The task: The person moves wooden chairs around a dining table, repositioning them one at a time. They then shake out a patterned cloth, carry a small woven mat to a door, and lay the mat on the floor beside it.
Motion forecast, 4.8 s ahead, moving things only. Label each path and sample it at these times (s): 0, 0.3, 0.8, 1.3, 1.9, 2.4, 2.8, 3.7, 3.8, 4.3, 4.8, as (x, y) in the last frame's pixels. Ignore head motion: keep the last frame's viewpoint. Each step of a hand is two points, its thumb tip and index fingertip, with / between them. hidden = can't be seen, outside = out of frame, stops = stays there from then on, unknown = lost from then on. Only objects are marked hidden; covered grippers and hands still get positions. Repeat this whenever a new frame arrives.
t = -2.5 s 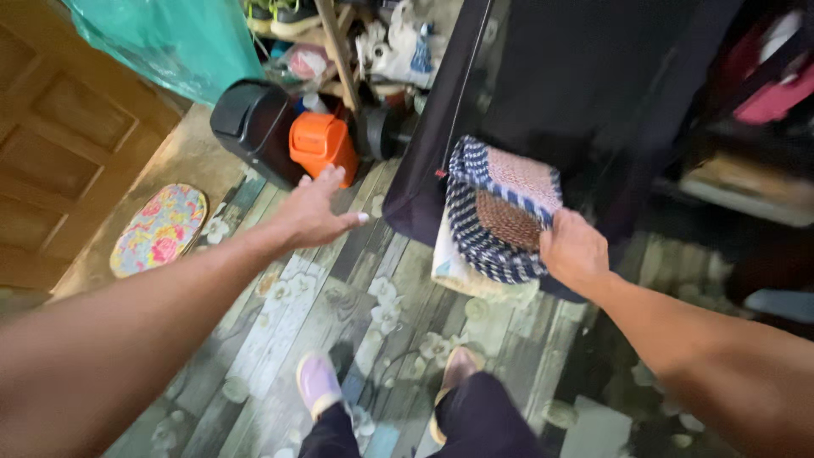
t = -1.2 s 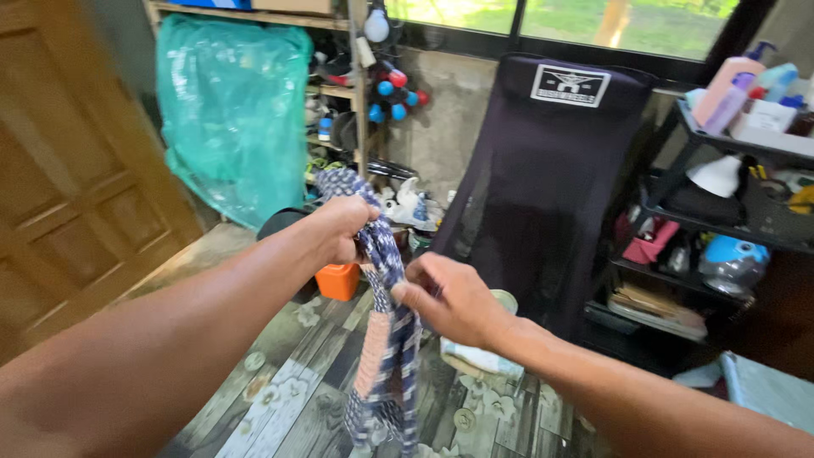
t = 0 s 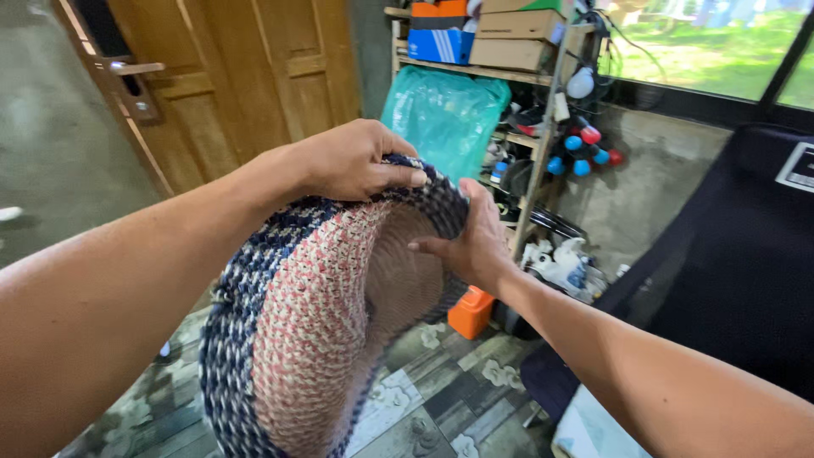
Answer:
oval woven mat, pink with navy border: (343, 295) (385, 327) (393, 313) (380, 281) (288, 352) (178, 429) outside outside outside outside hidden
left hand: (419, 182)/(417, 174) (339, 215)/(339, 190) (367, 205)/(363, 200) (314, 292)/(303, 278) (212, 323)/(189, 326) (122, 371)/(76, 358) outside outside outside unknown
right hand: (416, 244)/(456, 191) (425, 199)/(433, 199) (409, 215)/(429, 166) (419, 186)/(421, 170) (292, 213)/(294, 204) (168, 286)/(179, 270) (70, 340)/(76, 322) outside outside outside unknown

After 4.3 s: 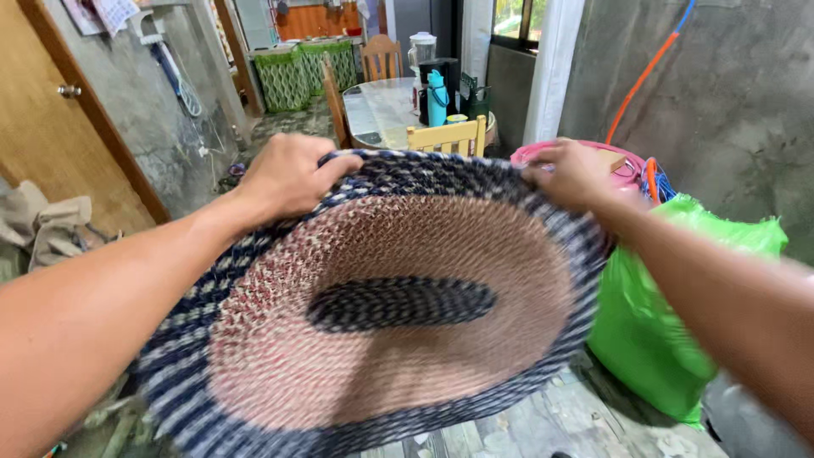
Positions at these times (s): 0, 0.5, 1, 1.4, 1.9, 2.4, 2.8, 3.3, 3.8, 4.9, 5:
oval woven mat, pink with navy border: (392, 303) (284, 239) (274, 252) (325, 213) (329, 213) (261, 223) (218, 194) (172, 179) (160, 188) (160, 127) (159, 122)
left hand: (356, 164)/(326, 175) (334, 66)/(310, 96) (284, 157)/(268, 147) (225, 271)/(221, 268) (248, 249)/(232, 251) (171, 159)/(153, 151) (207, 140)/(196, 122) (135, 135)/(124, 130) (92, 129)/(92, 126) (134, 90)/(140, 86) (123, 84)/(122, 79)
right hand: (513, 168)/(527, 152) (368, 215)/(421, 167) (320, 199)/(331, 180) (314, 166)/(316, 164) (303, 162)/(303, 158) (296, 178)/(304, 169) (240, 136)/(243, 139) (186, 127)/(187, 127) (172, 134)/(165, 137) (155, 93)/(146, 87) (148, 86)/(149, 89)

